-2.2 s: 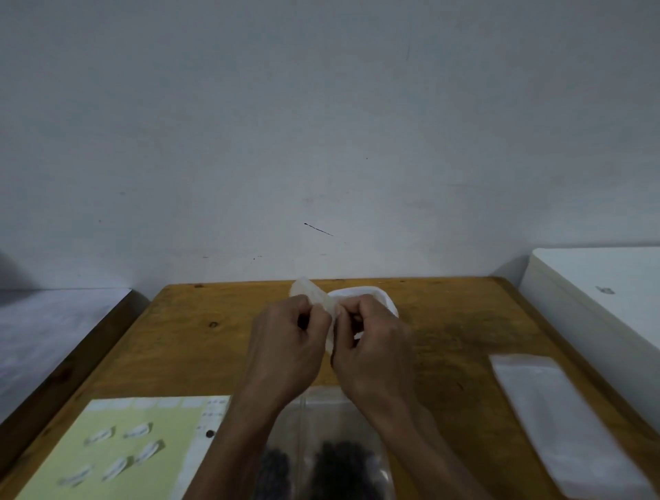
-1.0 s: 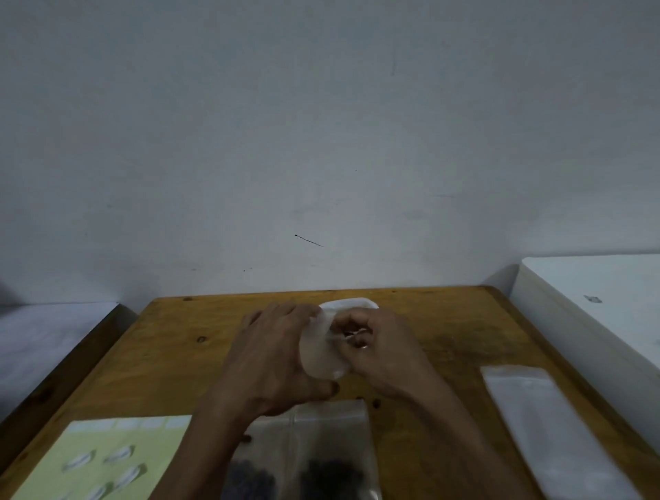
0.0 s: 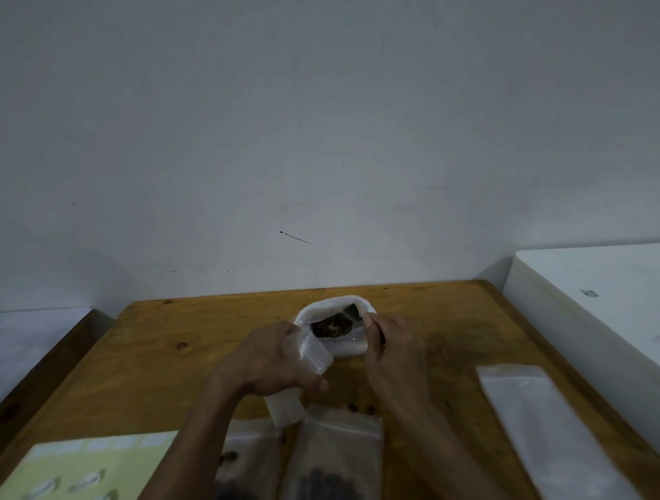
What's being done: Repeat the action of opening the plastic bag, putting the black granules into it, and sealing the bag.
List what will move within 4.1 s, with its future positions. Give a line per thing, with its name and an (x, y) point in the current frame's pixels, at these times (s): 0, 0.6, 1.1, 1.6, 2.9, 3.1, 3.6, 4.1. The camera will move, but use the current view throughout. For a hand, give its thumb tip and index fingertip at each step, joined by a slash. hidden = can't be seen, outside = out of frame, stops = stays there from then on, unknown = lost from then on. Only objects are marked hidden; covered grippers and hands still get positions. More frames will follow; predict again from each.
translucent zip pouch: (301, 363) (303, 361) (289, 339) (268, 326) (294, 335) (285, 327) stops
metal spoon: (361, 319) (365, 330) (351, 297) (364, 312) (348, 305) (319, 310) (301, 301) (306, 296)
left hand: (327, 382)/(302, 325) (331, 377)/(300, 321) (322, 357)/(279, 292) (303, 344)/(251, 280) (326, 360)/(284, 290) (325, 341)/(275, 280) (324, 333)/(279, 275) (321, 333)/(273, 279)
right hand: (370, 318)/(363, 317) (388, 326)/(375, 330) (395, 279)/(380, 288) (383, 301)/(373, 305) (389, 284)/(372, 294) (345, 297)/(332, 302) (311, 284)/(307, 292) (320, 273)/(315, 284)

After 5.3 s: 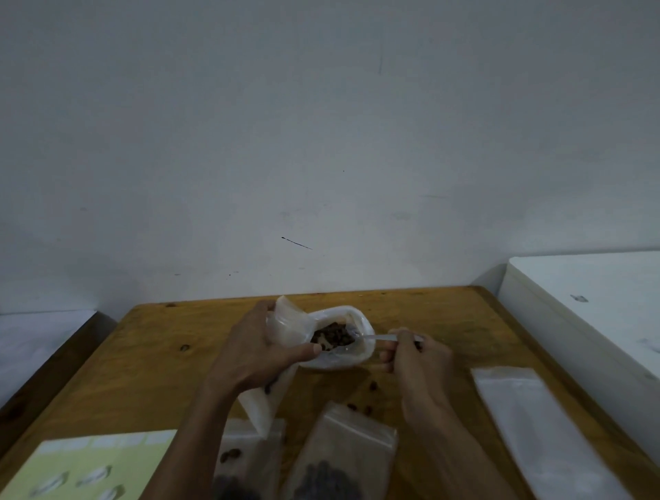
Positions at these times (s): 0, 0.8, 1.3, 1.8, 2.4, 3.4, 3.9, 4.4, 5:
translucent zip pouch: (280, 356) (281, 334) (272, 335) (278, 341) (285, 389) (331, 489) outside outside outside
metal spoon: (371, 337) (362, 294) (334, 342) hidden hidden (344, 351) stops
zip pouch of black granules: (340, 459) (340, 459) (340, 459) (340, 459) (340, 459) (340, 459) (340, 459) outside hidden
left hand: (320, 346)/(280, 298) (318, 342)/(268, 287) (313, 342)/(254, 289) (240, 312)/(248, 299) (280, 337)/(286, 339) (317, 398)/(322, 412) (327, 420)/(325, 449) (321, 433)/(305, 416) (308, 417)/(285, 398)
right hand: (404, 331)/(389, 335) (394, 290)/(377, 288) (340, 328)/(352, 315) (310, 303)/(309, 302) (315, 339)/(314, 329) (348, 402)/(343, 415) (374, 410)/(376, 427) (359, 407)/(363, 413) (347, 427)/(363, 385)

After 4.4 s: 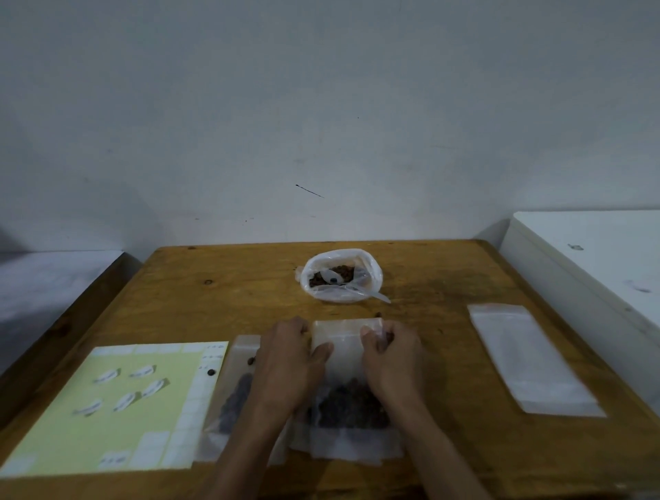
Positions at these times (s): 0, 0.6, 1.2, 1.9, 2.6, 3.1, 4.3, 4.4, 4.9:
translucent zip pouch: (349, 390) (340, 397) (340, 367) stops
translucent zip pouch: (530, 360) (530, 360) (513, 357) (505, 312) (304, 269) (322, 245) (315, 272) (305, 274) (307, 296)
metal spoon: (352, 287) (352, 287) (352, 287) (352, 287) (352, 287) (352, 287) (352, 287) (352, 287) (368, 274)
left hand: (335, 341)/(320, 329) (323, 329)/(303, 315) (488, 316)/(467, 326) (487, 258)/(472, 247) (299, 220)/(307, 246) (306, 249)/(302, 266) (339, 301)/(319, 244) (332, 302)/(309, 245) (339, 305)/(321, 264)
right hand: (367, 326)/(370, 331) (356, 340)/(371, 307) (515, 327)/(552, 317) (538, 269)/(543, 256) (309, 241)/(309, 237) (348, 235)/(349, 246) (348, 260)/(346, 257) (368, 257)/(369, 256) (365, 273)/(368, 273)

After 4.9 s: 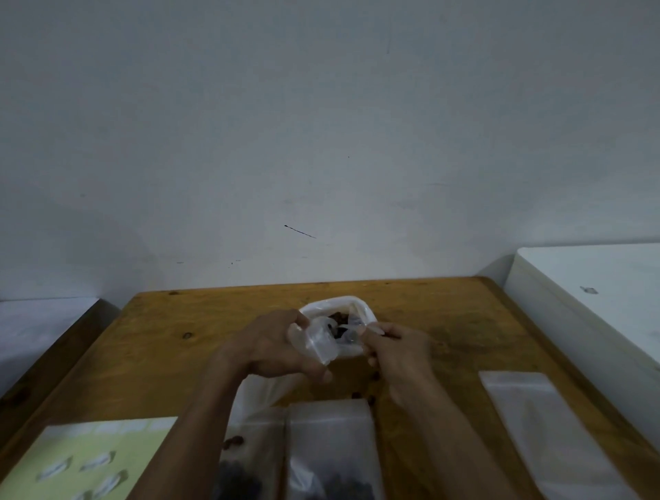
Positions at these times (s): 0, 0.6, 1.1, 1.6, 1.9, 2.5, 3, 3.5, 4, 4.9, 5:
metal spoon: (363, 327) (350, 304) (353, 305) (356, 326) (355, 323) (357, 325) (365, 332) (364, 329) (363, 337) (353, 321) (356, 317)
white plastic bag of black granules: (338, 324) (329, 311) (331, 314) (334, 321) (332, 321) (332, 330) stops
left hand: (329, 373)/(311, 319) (330, 365)/(300, 314) (329, 370)/(297, 316) (333, 373)/(304, 316) (334, 377)/(303, 321) (338, 381)/(307, 337) (341, 381)/(306, 322) (338, 375)/(302, 316) (340, 375)/(304, 314) (335, 366)/(301, 309) (335, 367)/(300, 308)
right hand: (359, 330)/(363, 329) (360, 299)/(355, 294) (364, 308)/(359, 304) (361, 344)/(362, 332) (364, 341)/(361, 338) (362, 350)/(360, 339) (383, 331)/(376, 325) (375, 341)/(372, 333) (384, 335)/(373, 335) (380, 303)/(369, 315) (383, 305)/(373, 308)

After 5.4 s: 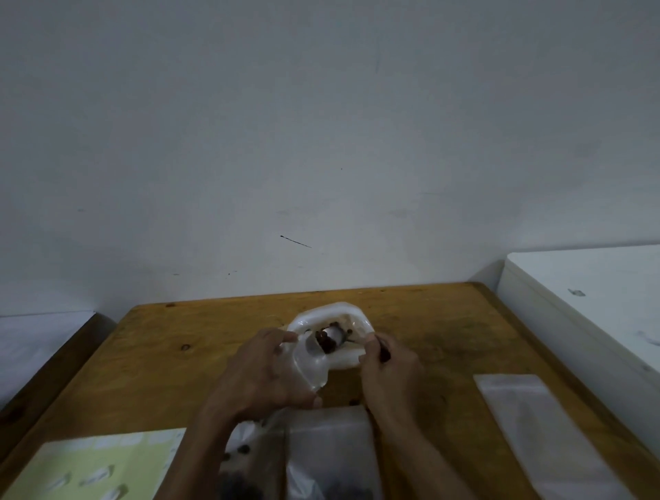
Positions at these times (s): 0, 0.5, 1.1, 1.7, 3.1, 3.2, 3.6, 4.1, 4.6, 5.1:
translucent zip pouch: (297, 373) (294, 372) (293, 369) (266, 374) (262, 381) (257, 380) (250, 377) (271, 362) (247, 394) (221, 476)
metal spoon: (354, 341) (362, 339) (367, 332) (349, 351) (370, 313) (387, 326) (357, 353) (345, 354) stops
left hand: (320, 397)/(298, 325) (323, 392)/(292, 324) (324, 381)/(293, 320) (298, 369)/(279, 317) (302, 376)/(259, 317) (295, 370)/(249, 315) (287, 372)/(241, 315) (304, 365)/(256, 311) (206, 358)/(220, 343) (210, 398)/(224, 393)
right hand: (370, 338)/(360, 340) (395, 330)/(387, 334) (390, 333)/(384, 330) (367, 347)/(355, 349) (410, 313)/(396, 315) (422, 324)/(408, 333) (366, 359)/(367, 349) (289, 331)/(290, 331) (271, 339)/(273, 340) (228, 399)/(230, 403)

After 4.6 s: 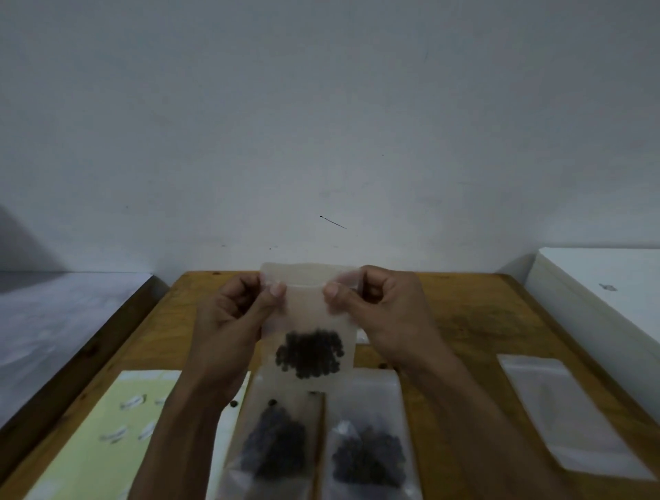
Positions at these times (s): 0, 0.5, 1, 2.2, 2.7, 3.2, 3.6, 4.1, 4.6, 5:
translucent zip pouch: (308, 328) (282, 393) (269, 424) (297, 415) stops
translucent zip pouch: (566, 416) (566, 416) (566, 416) (554, 413) (556, 406) (403, 261) (330, 282) (335, 301) (351, 290) (337, 314)
left hand: (283, 291)/(284, 288) (276, 331)/(283, 332) (256, 353)/(257, 367) (524, 369)/(497, 361) (526, 337)/(525, 334) (401, 243)/(390, 264) (326, 265)/(337, 273) (334, 253)/(344, 285) (335, 292)/(326, 320) (329, 294)/(316, 314)
right hand: (327, 287)/(328, 290) (289, 335)/(289, 340) (294, 359)/(300, 367) (540, 369)/(570, 361) (550, 351)/(551, 333) (394, 275)/(393, 269) (333, 284)/(330, 273) (335, 274)/(330, 279) (377, 269)/(375, 281) (357, 295)/(332, 282)

